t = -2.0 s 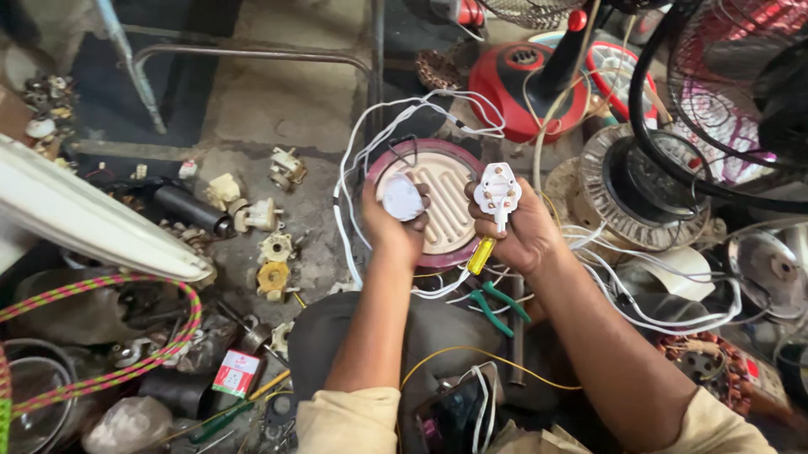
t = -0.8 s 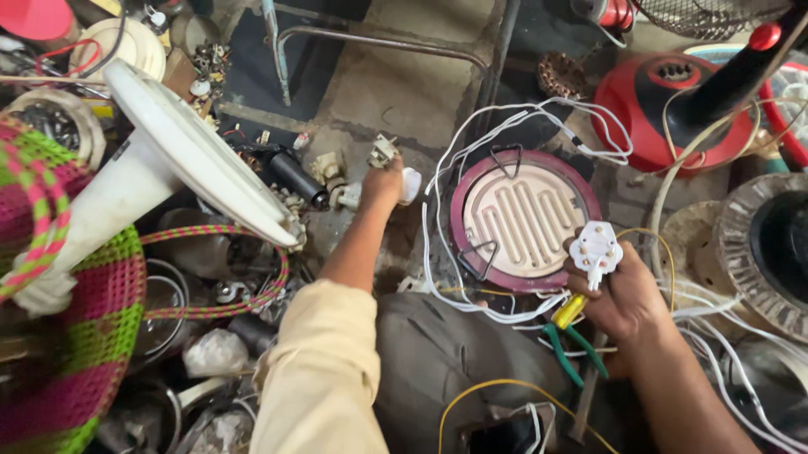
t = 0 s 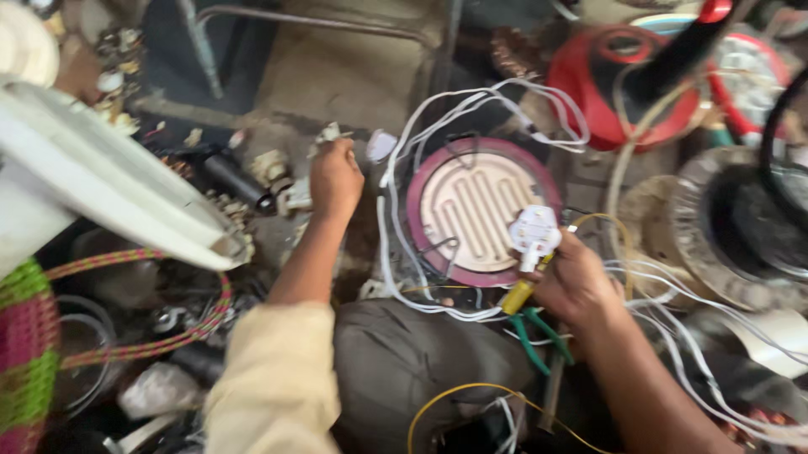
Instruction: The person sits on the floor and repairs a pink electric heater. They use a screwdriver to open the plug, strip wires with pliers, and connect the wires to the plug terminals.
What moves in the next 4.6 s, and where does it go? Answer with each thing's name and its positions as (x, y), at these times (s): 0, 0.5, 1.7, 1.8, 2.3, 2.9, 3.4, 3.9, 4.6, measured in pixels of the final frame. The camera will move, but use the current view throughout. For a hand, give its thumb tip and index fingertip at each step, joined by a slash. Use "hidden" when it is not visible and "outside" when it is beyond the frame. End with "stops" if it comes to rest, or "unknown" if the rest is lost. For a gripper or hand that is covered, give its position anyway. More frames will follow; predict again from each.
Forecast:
white three-pin plug body: (535, 232) (519, 263) (507, 226) (507, 225) (508, 223) (501, 224) (504, 225) (507, 226) (493, 212)
yellow-handled screwdriver: (519, 294) (553, 310) (549, 277) (550, 275) (562, 282) (569, 280) (571, 285) (568, 283) (553, 265)
left hand: (355, 154)/(355, 146) (503, 226)/(531, 240) (496, 195)/(523, 208) (495, 194)/(523, 208) (497, 195)/(523, 207) (490, 193)/(517, 205) (492, 194)/(522, 208) (494, 196)/(522, 209) (478, 184)/(505, 197)
right hand: (550, 223)/(526, 222) (559, 230)/(553, 234) (561, 291)/(552, 266) (560, 290)/(551, 265) (557, 293)/(551, 262) (565, 289)/(567, 267) (561, 292)/(562, 269) (561, 291)/(564, 268) (546, 269)/(551, 247)

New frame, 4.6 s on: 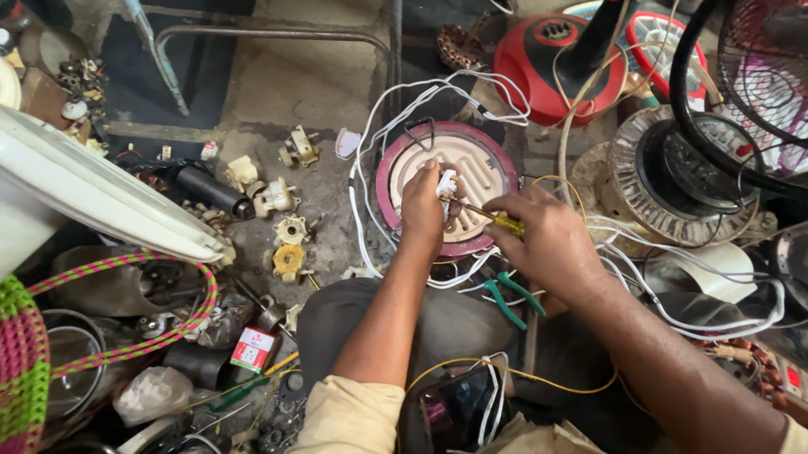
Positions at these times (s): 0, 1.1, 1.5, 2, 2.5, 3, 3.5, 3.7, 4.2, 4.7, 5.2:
white three-pin plug body: (446, 185) (434, 176) (420, 178) (421, 180) (427, 176) (421, 176) (415, 175) (418, 174) (480, 213) (440, 179) (465, 196)
yellow-handled screwdriver: (497, 219) (477, 198) (481, 202) (457, 199) (461, 183) (467, 194) (594, 166) (598, 167) (546, 169) (526, 179) (618, 178)
left hand: (429, 160)/(455, 171) (412, 155)/(441, 158) (401, 158)/(422, 153) (392, 162)/(420, 154) (398, 159)/(428, 150) (396, 161)/(418, 151) (396, 157)/(416, 152) (396, 155)/(417, 152) (487, 176)/(495, 178) (443, 156)/(445, 162) (458, 161)/(471, 169)
right hand: (492, 223)/(495, 204) (476, 208)/(481, 190) (470, 211)/(481, 190) (431, 204)/(440, 217) (445, 188)/(445, 200) (451, 203)/(449, 207) (572, 172)/(590, 161) (583, 175)/(600, 161) (519, 168)/(521, 172) (497, 187)/(503, 189) (602, 157)/(599, 164)

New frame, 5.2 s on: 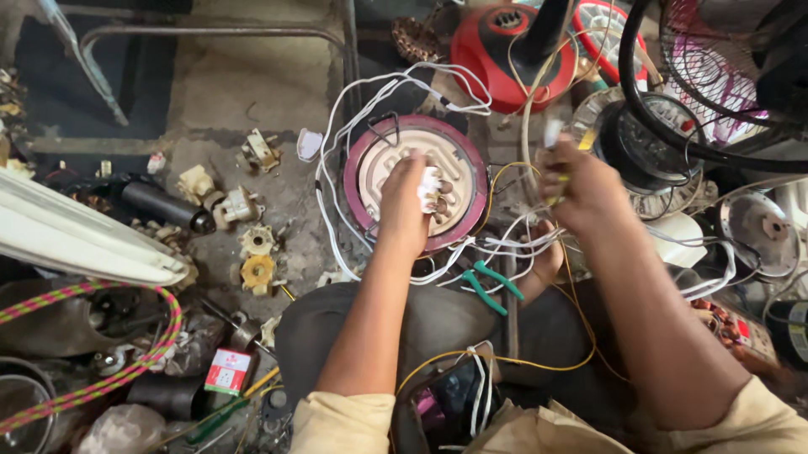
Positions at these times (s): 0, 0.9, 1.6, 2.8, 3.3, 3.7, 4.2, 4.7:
white three-pin plug body: (429, 189) (346, 172) (315, 183) hidden hidden hidden hidden hidden
yellow-handled screwdriver: (574, 159) (530, 190) (623, 170) hidden (571, 263) (559, 265) (555, 223) (532, 210)
white power cord: (436, 275) (436, 275) (436, 275) (436, 275) (518, 241) (526, 185) (542, 195) (509, 210)
left hand: (419, 155)/(433, 161) (322, 147)/(332, 143) (282, 152)/(291, 145) (307, 162)/(308, 168) (500, 250)/(501, 236) (514, 206)/(503, 208) (520, 232)/(512, 199) (509, 194)/(505, 187)
right hand: (558, 140)/(556, 146) (518, 207)/(512, 196) (587, 195)/(594, 180) (491, 270)/(482, 252) (548, 256)/(556, 239) (548, 244)/(560, 232) (532, 195)/(511, 204) (496, 216)/(485, 232)

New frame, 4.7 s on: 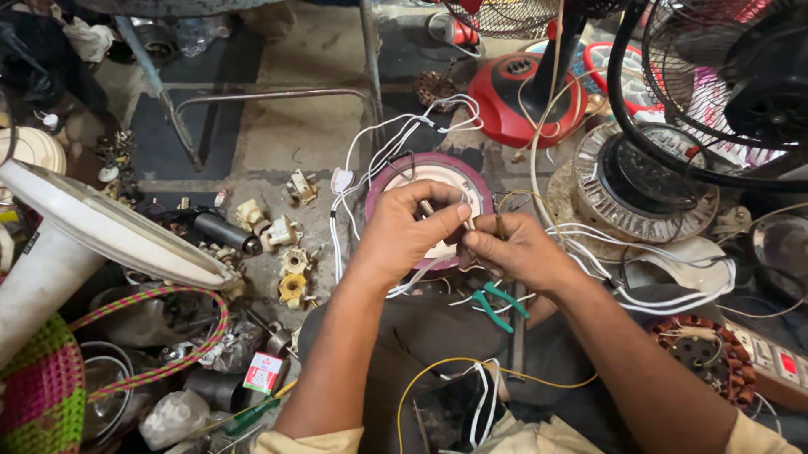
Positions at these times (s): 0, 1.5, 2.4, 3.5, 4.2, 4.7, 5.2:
white three-pin plug body: hidden (408, 215) (394, 224) (409, 225) (406, 236) (415, 240) (408, 235)
yellow-handled screwdriver: (500, 230) hidden (528, 323) (486, 248) (477, 244) (466, 253) (453, 257)
white power cord: (468, 227) (465, 231) (453, 273) (450, 252) (441, 265) (438, 260) (429, 260)
left hand: (463, 212)/(463, 207) (374, 188)/(393, 184) (414, 226)/(391, 206) (426, 230)/(407, 208) (426, 239)/(408, 220) (430, 249)/(419, 224) (385, 224)/(401, 216)
right hand: (467, 235)/(461, 251) (436, 230)/(443, 232) (515, 285)/(508, 266) (455, 259)/(456, 264) (452, 253)/(447, 232) (446, 254)/(434, 239) (442, 266)/(435, 246)

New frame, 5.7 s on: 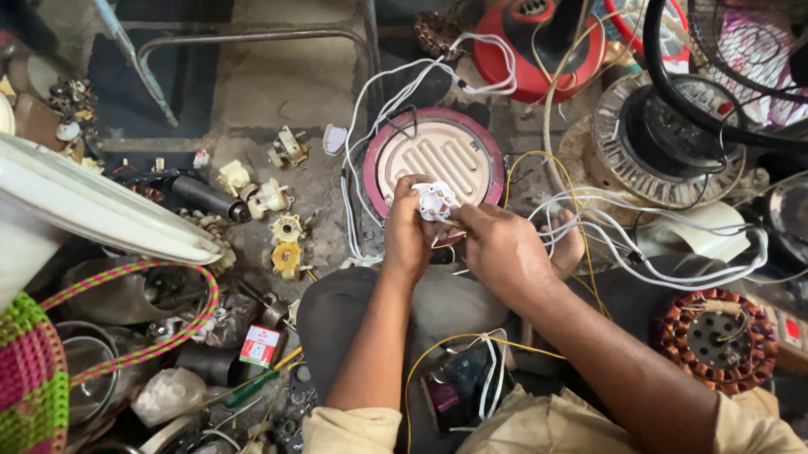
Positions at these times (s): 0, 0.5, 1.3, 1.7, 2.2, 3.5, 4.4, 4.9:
yellow-handled screwdriver: (462, 228) (450, 238) (445, 245) (448, 249) (482, 213) (503, 223) (483, 228) (479, 228)
white power cord: (457, 221) (458, 208) (457, 210) (459, 214) (467, 199) (476, 211) (470, 219) (465, 217)
left hand: (415, 196)/(431, 180) (399, 193)/(419, 178) (403, 197)/(418, 179) (414, 195)/(433, 185) (458, 208)/(442, 183) (473, 213)/(447, 182) (466, 232)/(443, 203) (463, 214)/(442, 184)
right hand: (475, 237)/(456, 213) (470, 246)/(461, 219) (468, 248)/(462, 223) (471, 252)/(458, 222) (474, 214)/(485, 200) (488, 220)/(492, 213) (486, 237)/(481, 225) (476, 230)/(475, 217)

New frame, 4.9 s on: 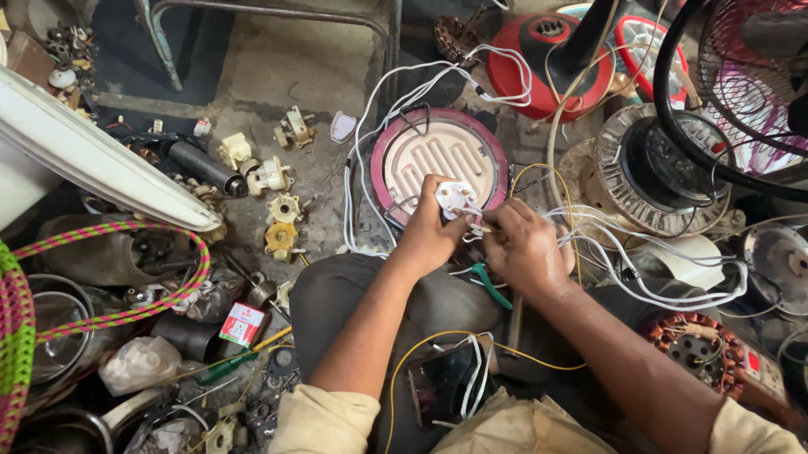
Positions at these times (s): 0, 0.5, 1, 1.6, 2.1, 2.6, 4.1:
yellow-handled screwdriver: (491, 231) (533, 216) (516, 220) (513, 220) (511, 219) (512, 219) (512, 208)
left hand: (475, 216)/(457, 185) (467, 202)/(448, 187) (471, 200)/(451, 185) (472, 199)/(454, 185) (472, 199)/(453, 184) (473, 199)/(454, 184) (481, 200)/(465, 183)
right hand: (487, 233)/(489, 220) (503, 227)/(507, 202) (511, 231)/(508, 206) (503, 227)/(505, 209) (503, 226)/(505, 208) (505, 226)/(506, 206) (515, 206)/(516, 224)

